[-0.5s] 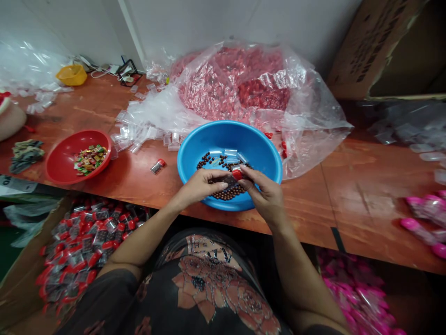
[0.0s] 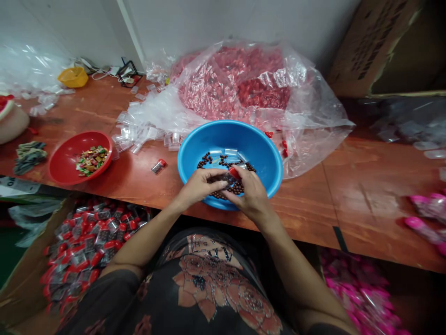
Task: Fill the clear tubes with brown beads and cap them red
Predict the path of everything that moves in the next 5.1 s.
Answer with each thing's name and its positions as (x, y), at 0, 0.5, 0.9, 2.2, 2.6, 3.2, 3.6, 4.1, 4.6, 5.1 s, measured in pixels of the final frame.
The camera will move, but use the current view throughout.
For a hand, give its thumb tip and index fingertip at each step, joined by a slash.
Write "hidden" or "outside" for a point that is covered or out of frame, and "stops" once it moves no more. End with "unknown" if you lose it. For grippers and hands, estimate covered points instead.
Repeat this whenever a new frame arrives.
clear plastic tube: (231, 181) (226, 191) (219, 189) hidden (148, 160) stops
red flip cap: (235, 173) (228, 180) (229, 180) hidden (147, 154) stops
clear plastic tube: (241, 167) (241, 167) (241, 167) (241, 167) (244, 165) (211, 170) (237, 177) (247, 177) (251, 174) (237, 178)
red flip cap: hidden hidden hidden hidden hidden (276, 149) (280, 155) (297, 151) (282, 156) (258, 176)
left hand: (230, 182)/(234, 173) (227, 166)/(237, 167) (223, 168)/(235, 166) (171, 162)/(170, 161) (238, 163)/(240, 160) (213, 173)/(215, 171) (234, 178)/(237, 177) (242, 180)/(246, 177) (245, 182)/(250, 172) (237, 188)/(243, 175)
right hand: (223, 190)/(231, 164) (221, 198)/(221, 175) (237, 183)/(239, 176) (289, 162)/(303, 149) (271, 141)/(266, 138) (270, 148)/(268, 147) (271, 157)/(271, 159) (295, 159)/(302, 152) (272, 172)/(281, 154) (247, 177)/(255, 171)

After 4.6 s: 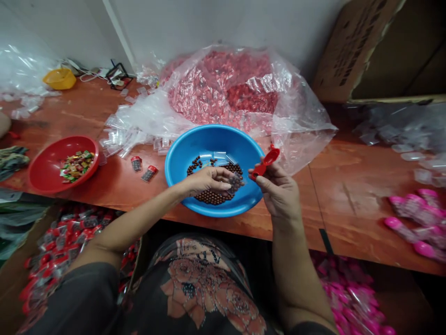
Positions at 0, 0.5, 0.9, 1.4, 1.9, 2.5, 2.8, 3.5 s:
clear plastic tube: (235, 181) (222, 185) (217, 187) (213, 196) (206, 196) (208, 202) (212, 202) (212, 204)
red flip cap: (265, 163) (242, 183) (224, 182) (219, 187) (217, 185) (211, 189) (215, 190) (212, 194)
left hand: (230, 188)/(235, 179) (221, 195)/(228, 181) (217, 194)/(224, 183) (213, 169)/(228, 178) (207, 172)/(220, 167) (202, 167)/(223, 173) (207, 171)/(231, 179) (213, 181)/(222, 193)
right hand: (256, 178)/(264, 161) (231, 184)/(239, 178) (227, 192)/(223, 180) (207, 205)/(215, 182) (229, 188)/(227, 184) (205, 212)/(209, 184) (206, 210)/(211, 184) (203, 214)/(207, 188)

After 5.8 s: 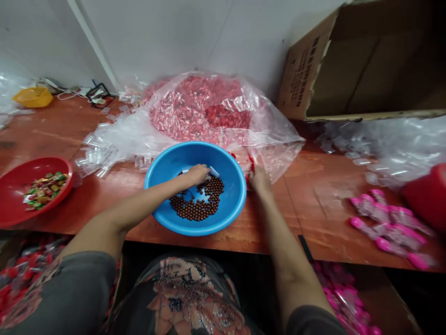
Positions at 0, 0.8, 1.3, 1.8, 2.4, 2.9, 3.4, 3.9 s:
clear plastic tube: (212, 172) (196, 190) (218, 193) (224, 189) (200, 190) (199, 193) (196, 198) (197, 201)
red flip cap: hidden (247, 166) (248, 167) (255, 165) (235, 184) (228, 187) (203, 194) (213, 203)
left hand: (209, 178)/(209, 174) (193, 195)/(201, 188) (218, 199)/(223, 196) (220, 196)/(222, 186) (199, 193)/(205, 185) (199, 202)/(206, 188) (200, 207)/(207, 193) (198, 208)/(205, 195)
right hand: (250, 171)/(249, 166) (245, 170)/(250, 166) (248, 172)/(251, 170) (254, 171)/(254, 165) (233, 188)/(236, 183) (220, 187)/(230, 184) (209, 201)/(206, 192) (217, 196)/(212, 189)

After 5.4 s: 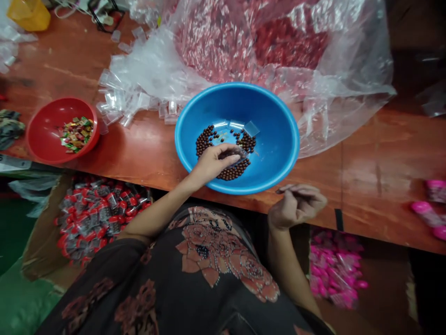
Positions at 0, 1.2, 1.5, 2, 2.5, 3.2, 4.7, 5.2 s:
clear plastic tube: (234, 154) (230, 159) (238, 162) (236, 165) (229, 169) (226, 176) (160, 144) (160, 144)
red flip cap: hidden (289, 144) (325, 137) (244, 157) (235, 160) (226, 159) (166, 138) (166, 138)
left hand: (240, 157)/(244, 151) (246, 166)/(244, 156) (251, 169)/(251, 159) (249, 176)/(253, 165) (239, 177)/(244, 166) (216, 142)/(244, 153) (167, 107)/(167, 112) (253, 131)/(255, 134)
right hand: (286, 191)/(293, 192) (284, 141)/(286, 138) (324, 144)/(319, 134) (253, 173)/(253, 155) (245, 177)/(243, 162) (219, 188)/(226, 166) (283, 143)/(279, 138) (291, 145)/(289, 132)

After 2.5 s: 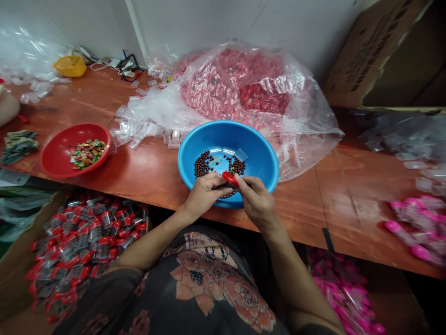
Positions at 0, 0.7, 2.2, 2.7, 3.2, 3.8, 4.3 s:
clear plastic tube: (224, 185) (222, 192) (163, 164) stops
red flip cap: (230, 179) (222, 179) (170, 159) stops
clear plastic tube: (240, 154) (240, 154) (240, 154) (244, 153) (213, 154) (240, 178) (247, 183)
red flip cap: hidden hidden hidden (275, 164) (290, 171) (298, 193) (294, 193)
left hand: (233, 189)/(237, 181) (214, 161)/(237, 172) (175, 134)/(174, 138) (243, 156)/(246, 159) (216, 161)/(217, 158) (240, 178)/(241, 176) (244, 184)/(246, 180)
right hand: (238, 191)/(236, 175) (217, 200)/(223, 179) (269, 167)/(265, 163) (275, 169)/(273, 159) (290, 173)/(291, 167) (296, 199)/(299, 192) (294, 194)/(301, 192)

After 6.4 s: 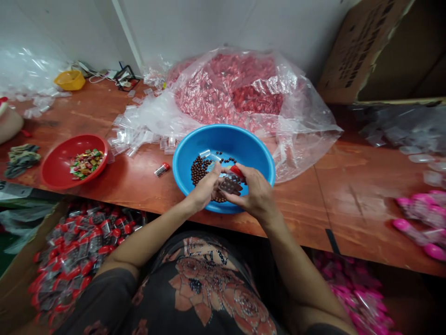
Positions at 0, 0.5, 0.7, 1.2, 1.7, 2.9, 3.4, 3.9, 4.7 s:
clear plastic tube: (230, 183) (228, 186) (228, 187) (222, 182) (214, 183) (207, 180) (204, 179) (201, 177) (213, 187)
red flip cap: (237, 171) (231, 174) (230, 174) (225, 169) (221, 173) (211, 168) (208, 168) (208, 167) (217, 176)
left hand: (222, 160)/(236, 172) (223, 160)/(239, 169) (222, 161)/(237, 168) (216, 155)/(235, 170) (213, 156)/(224, 181) (202, 156)/(222, 153) (187, 155)/(212, 154) (197, 159)/(215, 160) (212, 167)/(227, 175)
right hand: (224, 190)/(235, 165) (222, 192)/(228, 169) (221, 193)/(228, 170) (216, 191)/(221, 164) (218, 184)/(214, 166) (204, 192)/(207, 161) (215, 190)/(216, 155) (229, 196)/(234, 196) (220, 173)/(214, 175)

